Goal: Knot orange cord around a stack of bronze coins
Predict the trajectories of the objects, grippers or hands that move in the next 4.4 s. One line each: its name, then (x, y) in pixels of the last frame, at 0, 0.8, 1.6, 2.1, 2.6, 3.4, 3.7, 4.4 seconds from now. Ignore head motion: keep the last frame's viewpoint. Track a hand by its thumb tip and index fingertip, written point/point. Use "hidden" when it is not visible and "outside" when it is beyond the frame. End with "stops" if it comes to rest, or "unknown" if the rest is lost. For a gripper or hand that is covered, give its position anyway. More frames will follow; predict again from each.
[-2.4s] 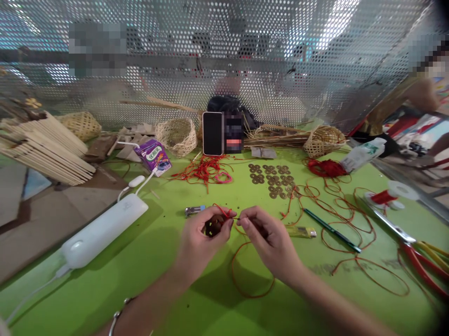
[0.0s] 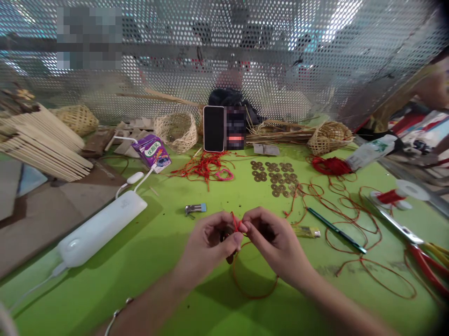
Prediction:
stack of bronze coins: (229, 246) (225, 242) (238, 234) (244, 229) (246, 231) (218, 222) (226, 237) (223, 233)
orange knotting cord: (239, 228) (240, 227) (244, 217) (246, 217) (246, 224) (233, 219) (246, 229) (244, 224)
left hand: (248, 234)/(242, 233) (239, 220)/(238, 224) (234, 224)/(240, 223) (236, 237)/(249, 237) (243, 228)/(244, 227) (233, 215)/(234, 220) (242, 233)/(240, 246) (243, 226)/(237, 243)
right hand: (243, 227)/(241, 232) (250, 227)/(245, 220) (239, 221)/(240, 223) (242, 219)/(247, 233) (244, 222)/(248, 235) (241, 233)/(243, 246) (251, 216)/(247, 225) (253, 217)/(252, 226)

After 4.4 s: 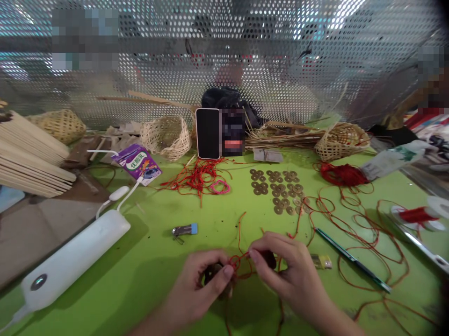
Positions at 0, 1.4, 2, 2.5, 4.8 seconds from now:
stack of bronze coins: (214, 274) hidden (217, 278) (223, 298) (233, 269)
orange knotting cord: (240, 261) (245, 283) (246, 258) (252, 274) (246, 252)
right hand: (251, 254)/(250, 266) (250, 290)/(250, 285) (310, 203)/(314, 215) (271, 182)/(262, 166) (268, 232)/(253, 226)

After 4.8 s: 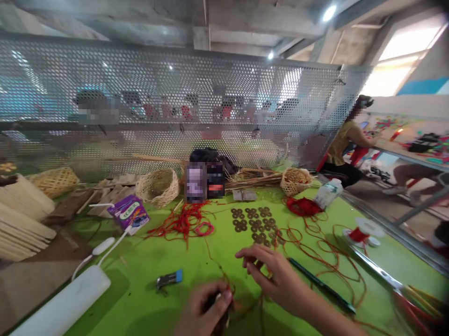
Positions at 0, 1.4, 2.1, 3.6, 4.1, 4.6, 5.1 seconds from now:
stack of bronze coins: (219, 307) (251, 249) (249, 249) (247, 247) (249, 249) stops
orange knotting cord: (230, 287) (268, 247) (269, 249) (267, 253) (276, 251) (277, 250) (266, 263)
left hand: (235, 293)/(231, 313) (259, 232)/(256, 244) (259, 235)/(256, 244) (264, 234)/(260, 244) (268, 243)/(264, 250) (268, 250)/(265, 255) (258, 253)/(260, 254)
right hand: (248, 265)/(235, 261) (275, 256)/(279, 264) (279, 261)/(284, 270) (278, 269)/(284, 279) (295, 256)/(293, 269) (300, 250)/(298, 264) (275, 290)/(283, 300)

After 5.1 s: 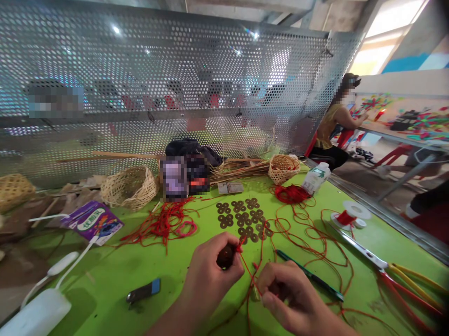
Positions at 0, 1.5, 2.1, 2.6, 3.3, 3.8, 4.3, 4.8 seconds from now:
stack of bronze coins: (226, 257) (224, 256) (221, 247) (215, 245) (229, 259) (239, 265) (249, 272) (255, 270)
orange knotting cord: (247, 267) (251, 250) (254, 253) (252, 249) (252, 259) (256, 260) (257, 266) (259, 270)
left hand: (238, 256)/(240, 258) (240, 238)/(237, 247) (247, 247)/(237, 247) (241, 243)/(234, 245) (256, 263)/(250, 265) (253, 273)/(258, 273) (249, 259)/(255, 253) (257, 269)/(265, 269)
right hand: (256, 299)/(265, 309) (270, 257)/(275, 269) (272, 259)/(276, 272) (273, 258)/(278, 271) (253, 266)/(254, 262) (254, 255)/(257, 270) (257, 257)/(263, 273) (258, 258)/(264, 273)

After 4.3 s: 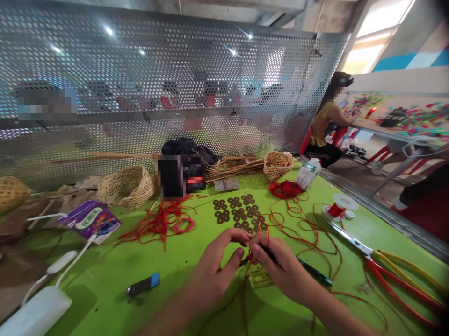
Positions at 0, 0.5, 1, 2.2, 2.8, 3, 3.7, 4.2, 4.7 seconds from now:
stack of bronze coins: (243, 260) (248, 259) (247, 271) (231, 261) (226, 259) (227, 260) (234, 266) (233, 261) (218, 247)
orange knotting cord: (250, 255) (252, 259) (252, 265) (249, 253) (245, 255) (245, 258) (255, 257) (255, 249) (238, 244)
left hand: (242, 249)/(248, 243) (249, 257)/(257, 258) (258, 282)/(260, 277) (245, 253)/(242, 268) (239, 255)/(238, 272) (241, 257)/(239, 272) (249, 264)/(249, 278) (251, 261)/(247, 274) (234, 238)/(236, 250)
right hand: (250, 246)/(255, 262) (251, 247)/(256, 262) (250, 254)/(255, 269) (253, 237)/(256, 255) (247, 253)/(242, 255) (245, 259)/(242, 255) (258, 239)/(261, 241) (273, 215)/(273, 219) (243, 249)/(243, 259)

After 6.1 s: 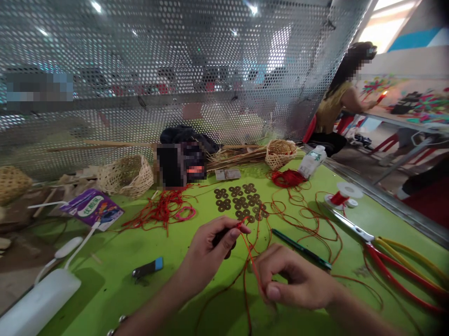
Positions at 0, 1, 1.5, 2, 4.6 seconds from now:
stack of bronze coins: (223, 241) (236, 255) (240, 259) (243, 262) (179, 313)
orange knotting cord: (249, 248) (249, 237) (249, 237) (252, 240) (200, 287)
left hand: (242, 230)/(248, 235) (250, 233)/(257, 232) (253, 235)/(262, 242) (257, 239)/(252, 265) (197, 287)/(212, 287)
right hand: (263, 292)/(277, 312) (254, 237)/(250, 240) (254, 239)/(251, 239) (260, 238)/(254, 241) (181, 198)/(177, 184)

